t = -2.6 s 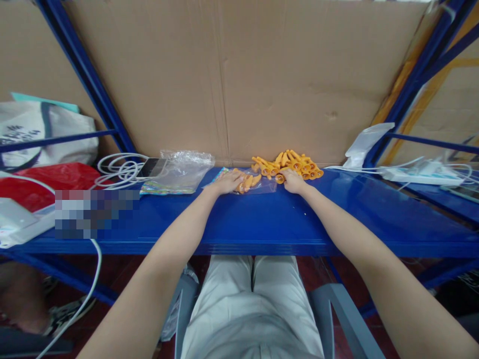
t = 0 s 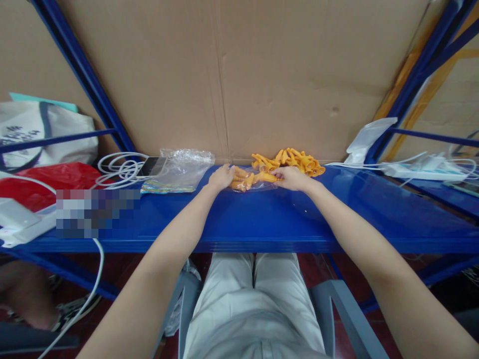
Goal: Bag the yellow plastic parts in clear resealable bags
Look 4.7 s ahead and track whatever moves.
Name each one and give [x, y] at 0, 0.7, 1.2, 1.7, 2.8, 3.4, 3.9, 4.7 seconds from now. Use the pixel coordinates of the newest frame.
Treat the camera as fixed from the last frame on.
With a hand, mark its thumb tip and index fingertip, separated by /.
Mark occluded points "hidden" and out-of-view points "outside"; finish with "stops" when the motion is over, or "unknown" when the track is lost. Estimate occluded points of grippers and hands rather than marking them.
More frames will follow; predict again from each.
left hand: [233, 166]/[230, 166] [233, 166]/[235, 166] [239, 168]/[239, 168] [259, 178]/[260, 177] [242, 169]/[238, 165] [230, 160]/[226, 170] [230, 160]/[228, 171] [233, 170]/[230, 171]

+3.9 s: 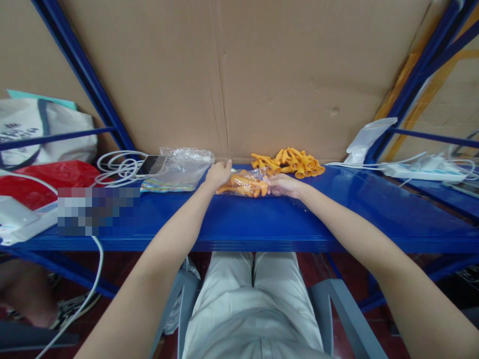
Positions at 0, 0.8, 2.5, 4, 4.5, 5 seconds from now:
clear resealable bag: [245, 183] [243, 184] [249, 195] [259, 199] stops
left hand: [229, 160]/[228, 171] [232, 169]/[230, 171] [238, 169]/[235, 179] [244, 180]/[242, 175] [233, 181]/[240, 181] [237, 180]/[242, 185]
right hand: [258, 180]/[266, 187] [260, 182]/[263, 189] [274, 173]/[275, 176] [273, 179]/[273, 174] [279, 181]/[275, 181] [271, 176]/[278, 183]

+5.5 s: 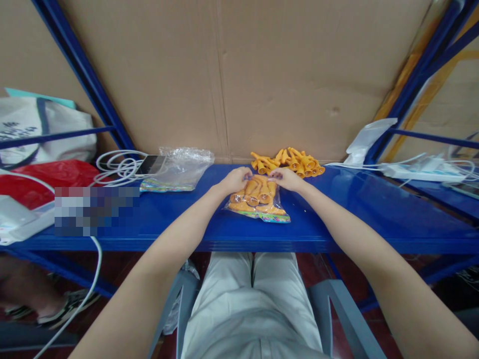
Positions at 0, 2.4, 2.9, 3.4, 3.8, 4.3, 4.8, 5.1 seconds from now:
clear resealable bag: [258, 198] hidden hidden [366, 178] stops
left hand: [244, 180]/[251, 178] [248, 163]/[252, 155] [249, 166]/[255, 157] [251, 167]/[255, 161] [250, 172]/[256, 169] [247, 180]/[251, 180] [214, 178]/[206, 173] [211, 176]/[204, 173]

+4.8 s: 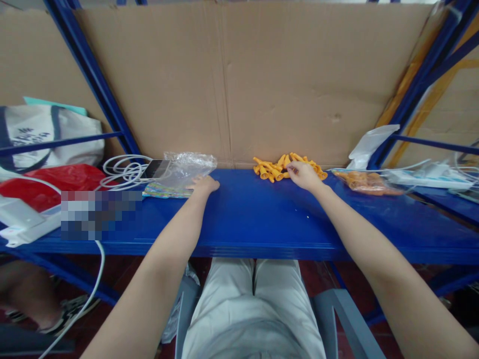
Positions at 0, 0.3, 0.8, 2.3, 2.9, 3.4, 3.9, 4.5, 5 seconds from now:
clear resealable bag: [183, 174] [184, 174] [204, 153] [245, 180] [245, 180] [244, 181] [245, 180] [249, 182] [254, 181]
yellow plastic part: hidden hidden hidden [288, 152] [284, 179] [277, 175] [271, 178] [265, 185] [268, 184]
left hand: [217, 182]/[209, 177] [214, 181]/[207, 178] [215, 169]/[221, 154] [246, 192]/[251, 190] [246, 191]/[250, 189] [245, 192]/[250, 190] [224, 182]/[219, 173] [229, 180]/[220, 171] [231, 181]/[232, 176]
right hand: [289, 169]/[283, 170] [287, 174]/[281, 174] [285, 174]/[280, 174] [300, 154]/[303, 150] [289, 164]/[291, 164] [288, 166]/[291, 165] [281, 172]/[285, 170] [274, 184]/[277, 178] [276, 186]/[273, 186]

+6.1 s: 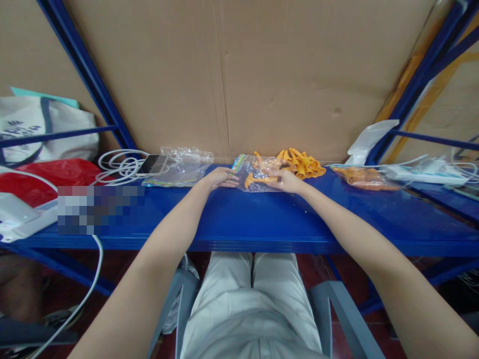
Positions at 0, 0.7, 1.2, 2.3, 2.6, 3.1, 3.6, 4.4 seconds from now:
clear resealable bag: [258, 174] [263, 180] [265, 181] [259, 180] [251, 179] [243, 176] stops
yellow plastic part: [258, 181] [256, 179] [252, 178] [247, 184] [243, 186] [235, 182] [238, 183] [238, 183]
left hand: [233, 179]/[237, 173] [235, 175]/[238, 171] [235, 177]/[243, 169] [240, 175]/[241, 166] [234, 176]/[236, 169] [223, 172]/[222, 162] [236, 175]/[238, 180] [236, 175]/[238, 180]
right hand: [264, 184]/[259, 175] [265, 184]/[260, 173] [263, 185]/[258, 179] [263, 191]/[257, 184] [267, 185]/[262, 180] [293, 169]/[289, 165] [298, 174]/[296, 169] [292, 170]/[291, 163]

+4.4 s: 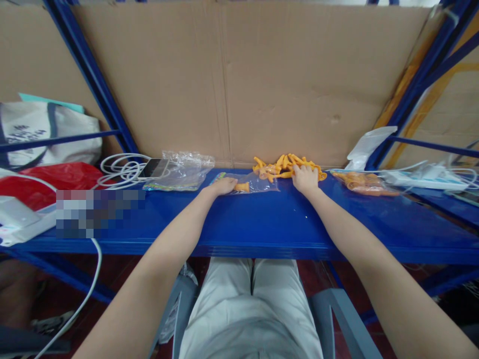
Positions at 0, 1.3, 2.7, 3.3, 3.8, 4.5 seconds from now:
clear resealable bag: [246, 183] [246, 183] [247, 184] [250, 186] [252, 193] [258, 196]
yellow plastic part: [239, 187] [239, 187] [241, 188] [242, 191] [238, 200] [248, 202]
yellow plastic part: hidden [306, 172] [270, 185] [261, 186] [256, 189] [254, 188]
left hand: [237, 179]/[238, 184] [236, 179]/[237, 183] [238, 180]/[238, 179] [244, 181]/[239, 175] [238, 170]/[241, 172] [245, 169]/[253, 173]
right hand: [292, 175]/[292, 168] [309, 157]/[311, 155] [278, 188]/[273, 182] [269, 188]/[264, 183] [263, 193]/[256, 187] [259, 191]/[254, 185]

